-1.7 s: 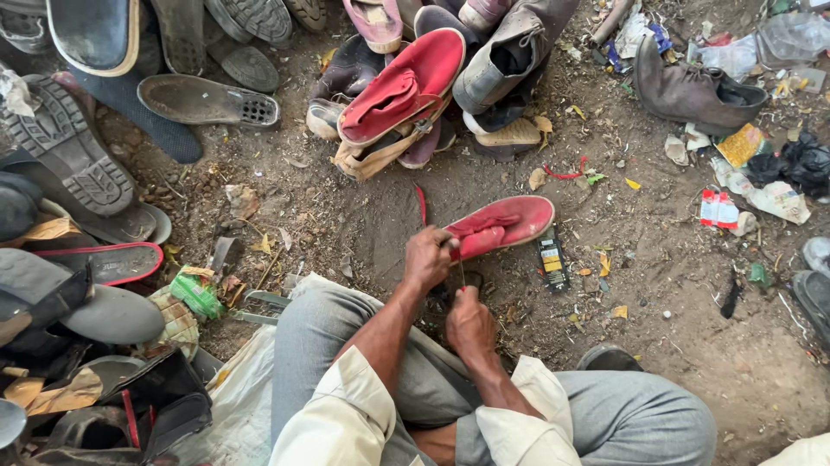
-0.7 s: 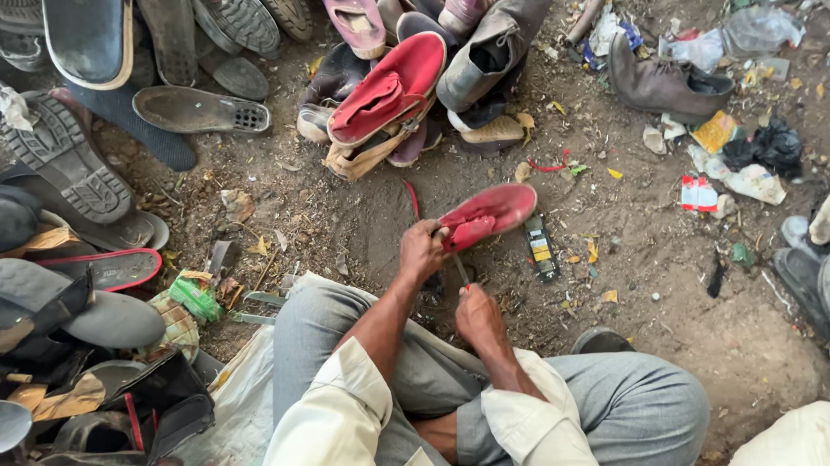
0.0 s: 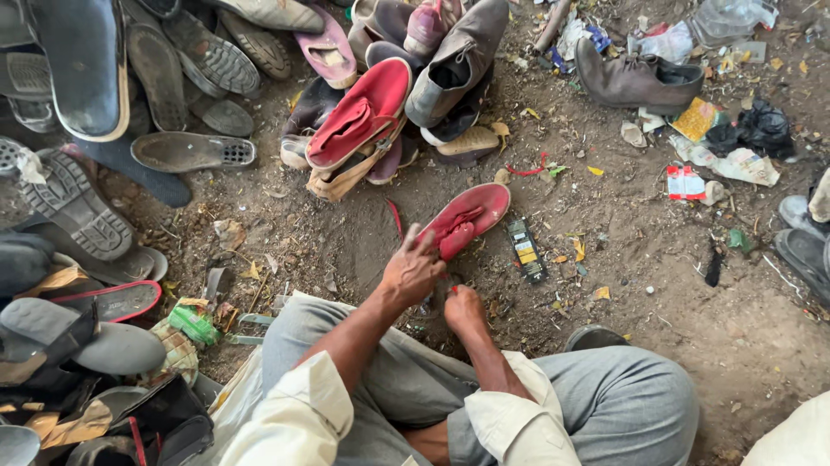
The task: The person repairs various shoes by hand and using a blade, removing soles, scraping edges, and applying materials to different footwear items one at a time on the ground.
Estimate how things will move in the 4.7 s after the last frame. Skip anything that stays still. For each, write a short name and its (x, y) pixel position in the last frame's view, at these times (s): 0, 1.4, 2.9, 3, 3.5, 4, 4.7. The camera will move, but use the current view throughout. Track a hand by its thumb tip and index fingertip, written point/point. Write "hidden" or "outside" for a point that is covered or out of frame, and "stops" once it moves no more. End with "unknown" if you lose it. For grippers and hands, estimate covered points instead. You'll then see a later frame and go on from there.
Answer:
red canvas shoe: (464, 221) (440, 211) (429, 208) stops
knife with red handle: (451, 281) (456, 270) (472, 267) (463, 269) (456, 275) (453, 274) (438, 289)
left hand: (437, 273)/(436, 266) (448, 252)/(445, 249) (450, 273)/(438, 260) (445, 268)/(438, 254) (447, 264)/(444, 260) (447, 253)/(448, 245) (453, 243)/(453, 241)
right hand: (452, 291)/(453, 296) (454, 274)/(460, 283) (475, 281)/(477, 286) (467, 285)/(471, 290) (456, 280)/(461, 286) (448, 288)/(451, 296) (436, 309)/(428, 313)

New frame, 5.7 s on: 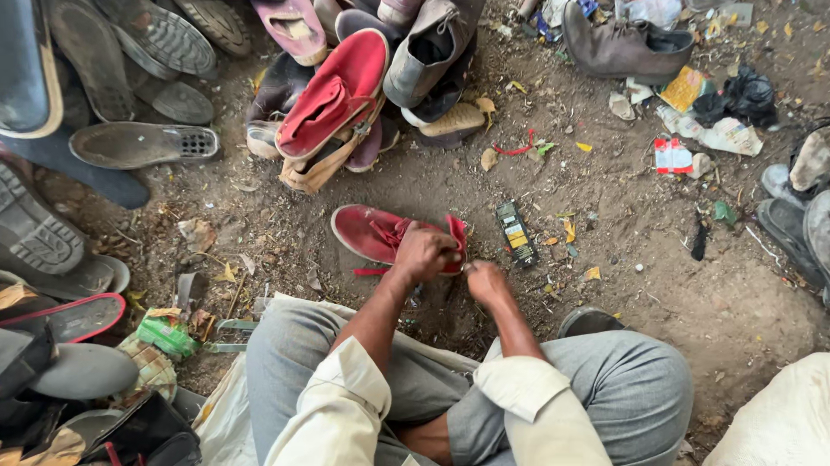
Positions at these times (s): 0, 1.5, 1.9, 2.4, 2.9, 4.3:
knife with red handle: (466, 267) (463, 259) (464, 259) (443, 278) (444, 276) (447, 256)
left hand: (458, 255)/(454, 249) (460, 237)/(456, 230) (459, 230)/(453, 227) (449, 213)/(443, 217) (441, 257)/(445, 239) (434, 212)/(423, 223)
right hand: (469, 263)/(468, 274) (464, 265)/(459, 276) (456, 262)/(456, 272) (442, 284)/(442, 290) (445, 281)/(440, 284) (448, 257)/(451, 265)

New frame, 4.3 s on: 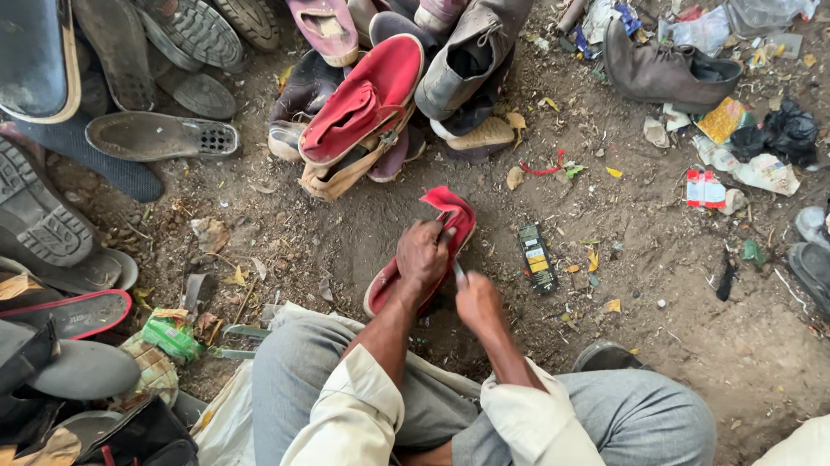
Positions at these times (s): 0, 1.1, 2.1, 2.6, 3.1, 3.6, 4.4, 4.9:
knife with red handle: (459, 273) (450, 305) (449, 300) (448, 297) (456, 279) (457, 283) (460, 280) (462, 267)
brown insole: hidden hidden hidden (431, 213) (430, 208) (428, 208) (412, 196) (414, 197)
left hand: (452, 230)/(440, 240) (442, 221)/(434, 233) (455, 265)/(428, 228) (445, 262)/(430, 269) (440, 255)/(428, 265) (440, 250)/(430, 262) (436, 247)/(429, 252) (436, 245)/(429, 252)
right hand: (461, 275)/(463, 283) (456, 310)/(460, 316) (455, 303)/(458, 305) (450, 301)/(452, 302) (458, 292)/(463, 295) (461, 292)/(468, 298) (461, 291)/(466, 298) (479, 278)/(469, 268)

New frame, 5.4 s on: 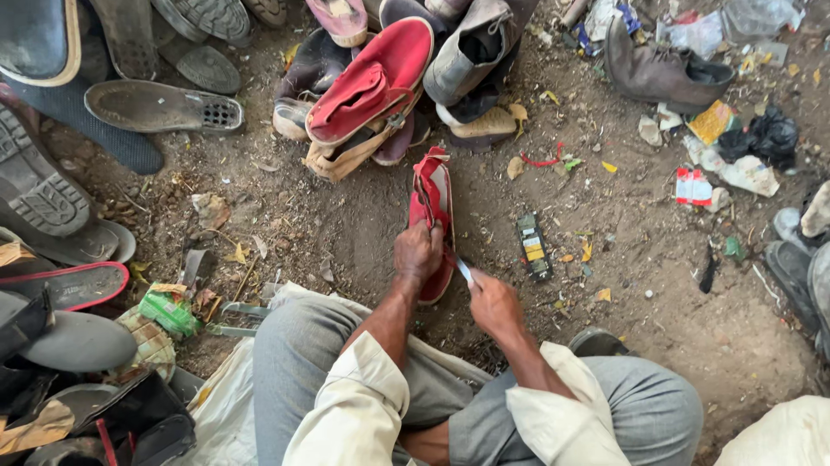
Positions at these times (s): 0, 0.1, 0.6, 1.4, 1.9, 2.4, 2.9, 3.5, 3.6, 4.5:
red canvas shoe: (432, 224) (433, 225) (430, 223) (434, 224) (437, 224) (435, 227) (425, 231) (427, 246) (423, 245) (420, 236)
knife with red handle: (464, 271) (464, 260) (454, 251) (457, 289) (448, 296) (443, 302) (451, 295) (475, 264) (461, 267) (454, 254)
brown insole: (441, 192) (442, 192) (437, 189) (442, 190) (447, 194) (449, 204) (440, 224) (437, 236) (434, 232) (431, 220)
left hand: (438, 225)/(431, 234) (437, 225)/(430, 234) (437, 223)/(430, 235) (434, 220)/(427, 231) (436, 216)/(429, 232) (434, 211)/(429, 227) (397, 236)/(367, 225) (434, 258)/(423, 241) (436, 258)/(421, 233) (443, 265)/(416, 205)
right hand: (475, 284)/(471, 279) (474, 274)/(471, 270) (466, 266)/(462, 261) (461, 301)/(460, 294) (453, 305)/(451, 301) (445, 307)/(445, 307) (451, 306)/(455, 306) (485, 292)/(484, 289) (474, 280)/(472, 278) (459, 271)/(453, 261)

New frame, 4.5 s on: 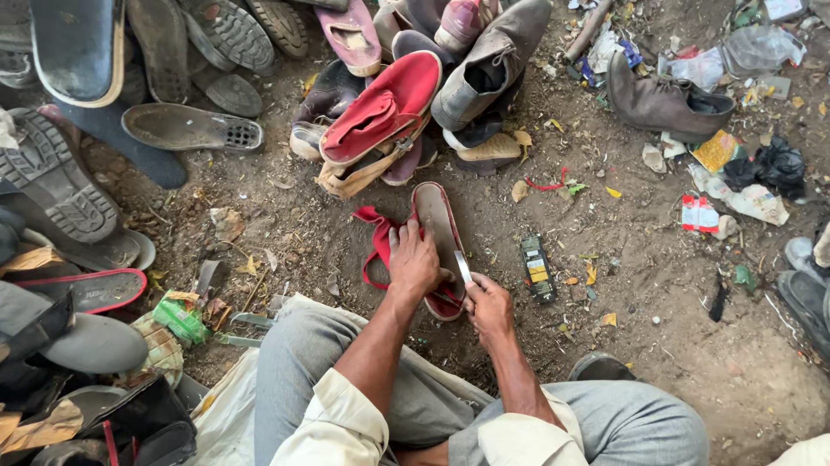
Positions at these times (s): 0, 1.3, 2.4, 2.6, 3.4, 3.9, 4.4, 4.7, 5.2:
red canvas shoe: (429, 251) (431, 255) (438, 248) (440, 247) (443, 241) (440, 244) (416, 255) (414, 255) (421, 255)
knife with red handle: (463, 269) (462, 249) (473, 311) (473, 312) (461, 328) (461, 325) (474, 311) (472, 304) (473, 301)
brown insole: (440, 236) (430, 221) (807, 337) stops
left hand: (451, 280)/(426, 221) (445, 269)/(450, 229) (461, 280)/(459, 284) (480, 274)/(470, 278) (491, 261)/(469, 268) (483, 251)/(468, 259) (481, 289)/(462, 274) (470, 277)/(470, 268) (476, 260)/(469, 258)
right hand: (468, 286)/(461, 276) (458, 275)/(472, 266) (479, 314)/(479, 308) (472, 313)/(474, 314) (465, 337)/(469, 346) (455, 332)/(453, 343) (474, 310)/(470, 305) (470, 302)/(472, 305) (470, 307)/(469, 314)

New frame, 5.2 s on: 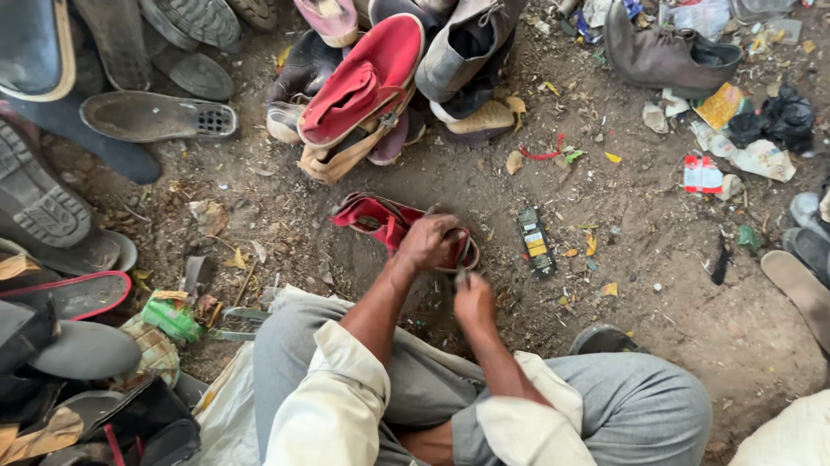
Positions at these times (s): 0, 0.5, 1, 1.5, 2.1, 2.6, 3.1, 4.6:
red canvas shoe: (405, 233) (402, 234) (403, 238) (394, 234) (395, 234) (403, 236) (398, 236) (386, 255)
knife with red handle: (462, 276) (469, 259) (457, 277) (482, 239) (467, 270) (462, 282) (450, 303) (449, 242)
left hand: (461, 234)/(454, 233) (456, 223)/(449, 227) (447, 221)/(441, 232) (449, 257)/(445, 249) (448, 254)/(443, 255) (452, 247)/(446, 247) (447, 230)/(443, 230) (432, 242)/(440, 227)
right hand: (458, 282)/(459, 289) (468, 280)/(457, 282) (465, 277)/(462, 278) (480, 259)/(473, 261) (471, 272)/(472, 273) (466, 290)/(470, 299) (460, 305)/(464, 311) (455, 255)/(457, 260)

